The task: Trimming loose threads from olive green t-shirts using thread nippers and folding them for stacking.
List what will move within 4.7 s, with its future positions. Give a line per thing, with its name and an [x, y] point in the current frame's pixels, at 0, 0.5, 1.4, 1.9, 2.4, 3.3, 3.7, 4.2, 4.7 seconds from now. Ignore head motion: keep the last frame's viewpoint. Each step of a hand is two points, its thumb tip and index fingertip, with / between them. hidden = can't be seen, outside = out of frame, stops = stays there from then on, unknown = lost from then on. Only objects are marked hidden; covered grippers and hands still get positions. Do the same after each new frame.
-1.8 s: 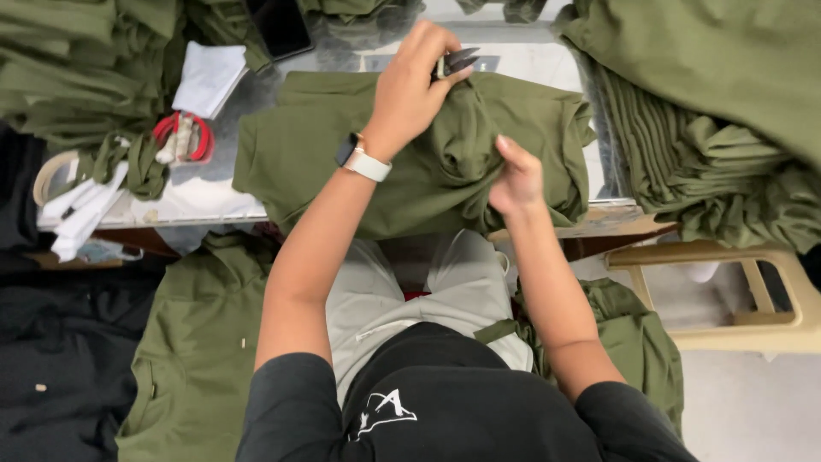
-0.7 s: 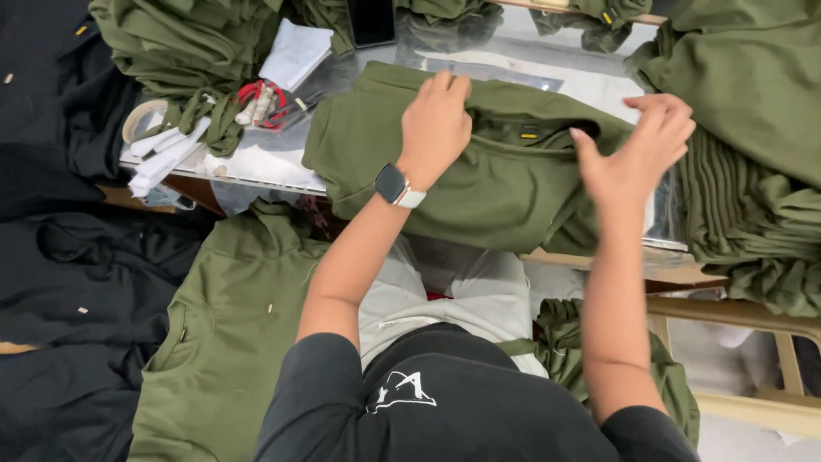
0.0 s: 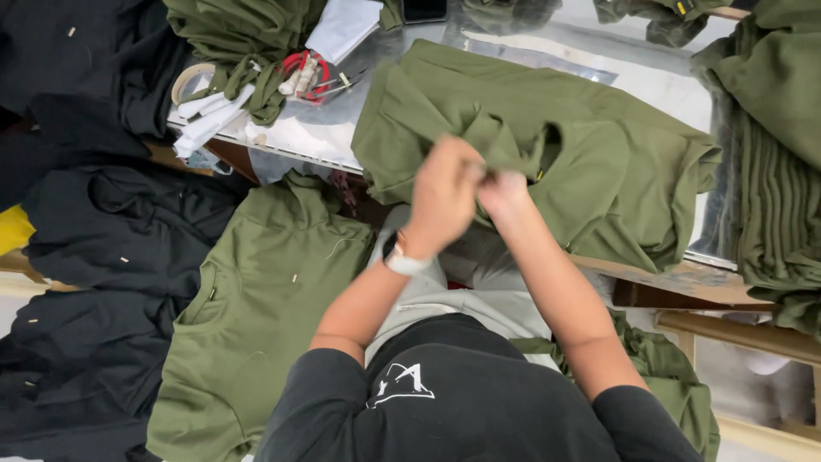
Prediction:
olive green t-shirt: [532, 154] [540, 151] [590, 163] [531, 163] [539, 155] [539, 155] [518, 153] [521, 160] [521, 149]
left hand: [476, 167]/[478, 161] [442, 94]/[437, 100] [483, 10]/outside [557, 82]/[566, 75] [578, 237]/[609, 199] [642, 168]/[664, 163] [688, 198]/[668, 114] [564, 111]/[583, 94] [506, 130]/[506, 101]
right hand: [493, 145]/[479, 131] [569, 168]/[561, 176] outside outside unknown

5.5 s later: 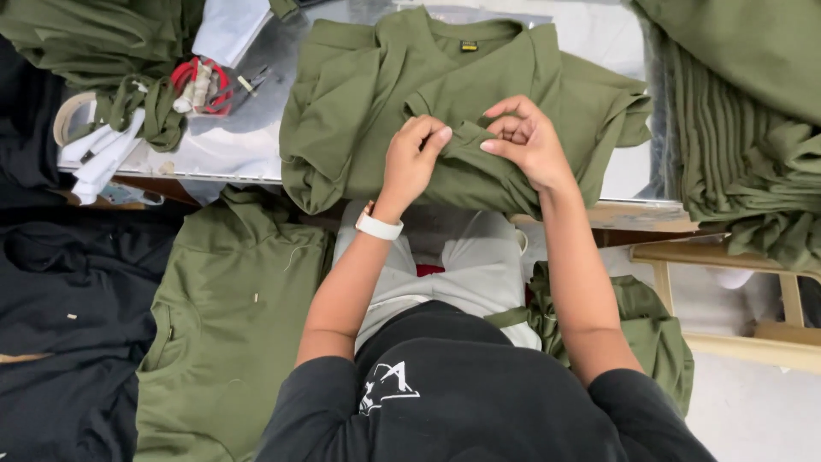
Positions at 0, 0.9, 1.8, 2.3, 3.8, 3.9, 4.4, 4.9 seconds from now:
black thread nippers: [246, 85] [246, 85] [246, 85] [246, 85] [237, 78] [235, 55] [477, 139] [428, 92]
left hand: [450, 132]/[444, 144] [468, 127]/[464, 135] [490, 144]/[483, 139] [483, 132]/[476, 134] [250, 67]/[224, 70] [260, 58]/[242, 57] [479, 143]/[469, 130] [432, 102]/[429, 94]
right hand: [482, 146]/[487, 109] [476, 153]/[489, 154] [486, 154]/[497, 156] [488, 152]/[496, 152] [488, 144]/[500, 147] [490, 144]/[498, 148] [492, 146]/[498, 150] [498, 155]/[493, 159]

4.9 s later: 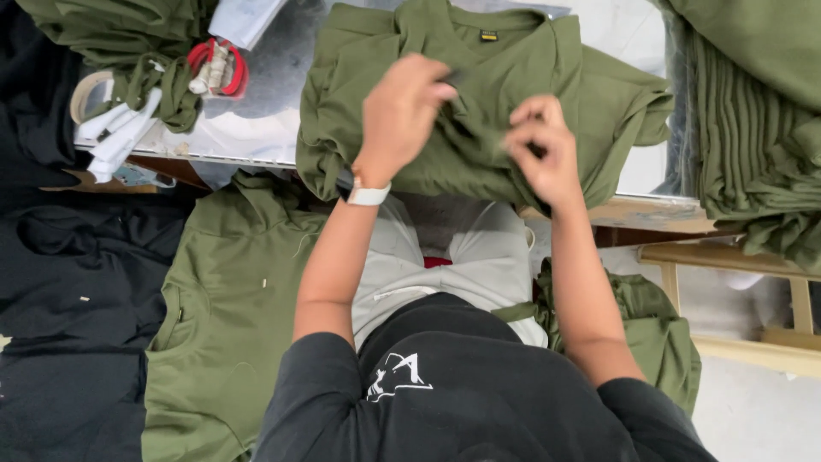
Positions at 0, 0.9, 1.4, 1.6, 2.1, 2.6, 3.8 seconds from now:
black thread nippers: [446, 78] [424, 131] [439, 161] [514, 197] [440, 169] [444, 134] [305, 58]
left hand: [449, 90]/[446, 82] [439, 131]/[442, 117] [463, 152]/[472, 134] [529, 191]/[535, 166] [478, 162]/[475, 166] [461, 131]/[466, 123] [327, 52]/[299, 65]
right hand: [512, 146]/[506, 151] [586, 166]/[579, 158] [582, 177]/[568, 174] [575, 182]/[562, 183] [592, 176]/[577, 177] [604, 167]/[587, 155] [434, 22]/outside

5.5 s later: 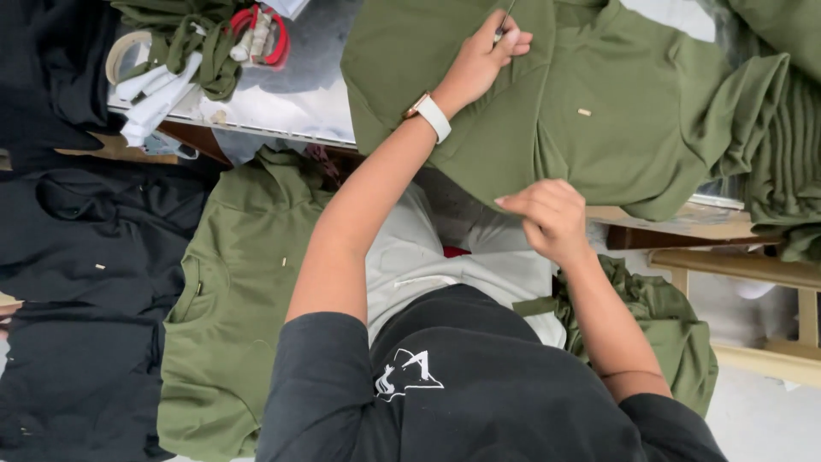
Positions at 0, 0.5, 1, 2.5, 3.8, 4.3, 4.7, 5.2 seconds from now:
olive green t-shirt: [552, 103] [547, 118] [548, 121] [540, 127] [541, 128] [547, 118] stops
black thread nippers: [499, 35] hidden hidden [478, 186] [467, 174] [498, 138] [489, 146] [487, 152]
left hand: [517, 31]/[512, 43] [516, 42]/[528, 52] [511, 42]/[527, 49] [479, 194]/[467, 179] [472, 184]/[458, 171] [499, 146]/[489, 153] [497, 154]/[475, 150] [490, 164]/[479, 147]
right hand: [538, 200]/[502, 206] [573, 224]/[560, 234] [497, 190]/[483, 196] [519, 190]/[512, 192] [484, 224]/[504, 211] [570, 133]/[553, 132] [523, 162]/[521, 166] [526, 162]/[524, 165]

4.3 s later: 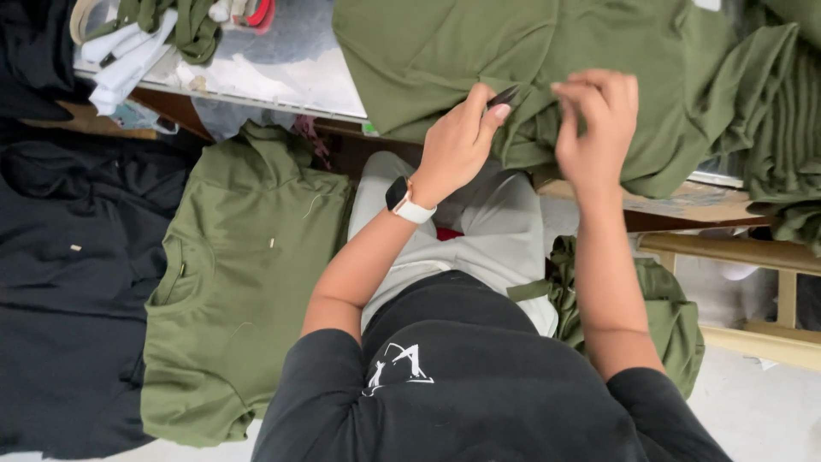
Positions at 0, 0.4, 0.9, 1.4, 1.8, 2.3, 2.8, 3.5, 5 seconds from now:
olive green t-shirt: [552, 77] [555, 77] [552, 76] [557, 76] [555, 75] [556, 76] [553, 76] [551, 72] [546, 61]
black thread nippers: [499, 100] [489, 109] [486, 116] [499, 115] [459, 125] [455, 131] [443, 136] [435, 135] hidden
left hand: [500, 107]/[489, 117] [497, 117]/[474, 114] [490, 128]/[478, 112] [527, 140]/[493, 115] [484, 125]/[472, 121] [481, 142]/[464, 137] [477, 131]/[460, 132] [472, 122]/[449, 131] [504, 127]/[484, 115]
right hand: [575, 94]/[557, 92] [524, 128]/[521, 133] [526, 128]/[524, 132] [563, 159]/[571, 157] [561, 126]/[558, 114] [578, 96]/[577, 97] [504, 145]/[514, 135] [487, 124]/[498, 120] [529, 113]/[529, 121]

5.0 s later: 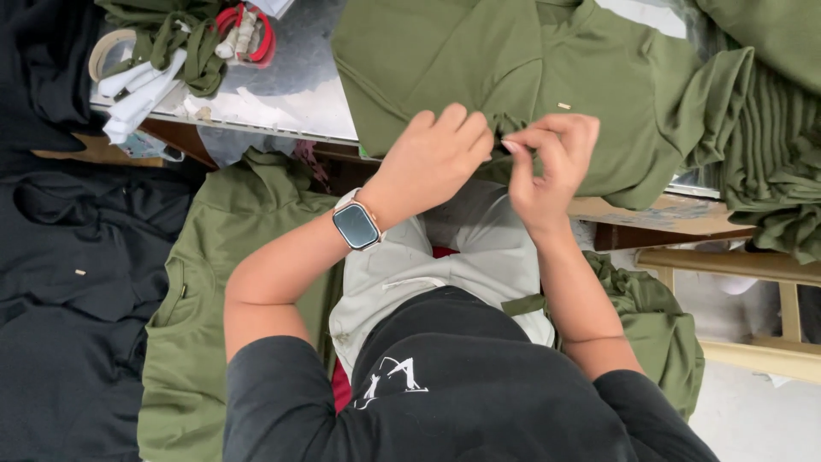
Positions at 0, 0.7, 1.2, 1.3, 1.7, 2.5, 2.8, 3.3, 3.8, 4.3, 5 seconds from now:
olive green t-shirt: [526, 87] [539, 91] hidden hidden hidden [543, 90] [549, 103] stops
black thread nippers: hidden [434, 82] hidden hidden hidden [415, 166] [437, 114] [438, 128] [439, 150] [414, 125] [421, 194]
left hand: [491, 147]/[472, 137] [406, 77]/[421, 71] unknown
right hand: [514, 134]/[514, 142] [724, 142]/[727, 165] unknown

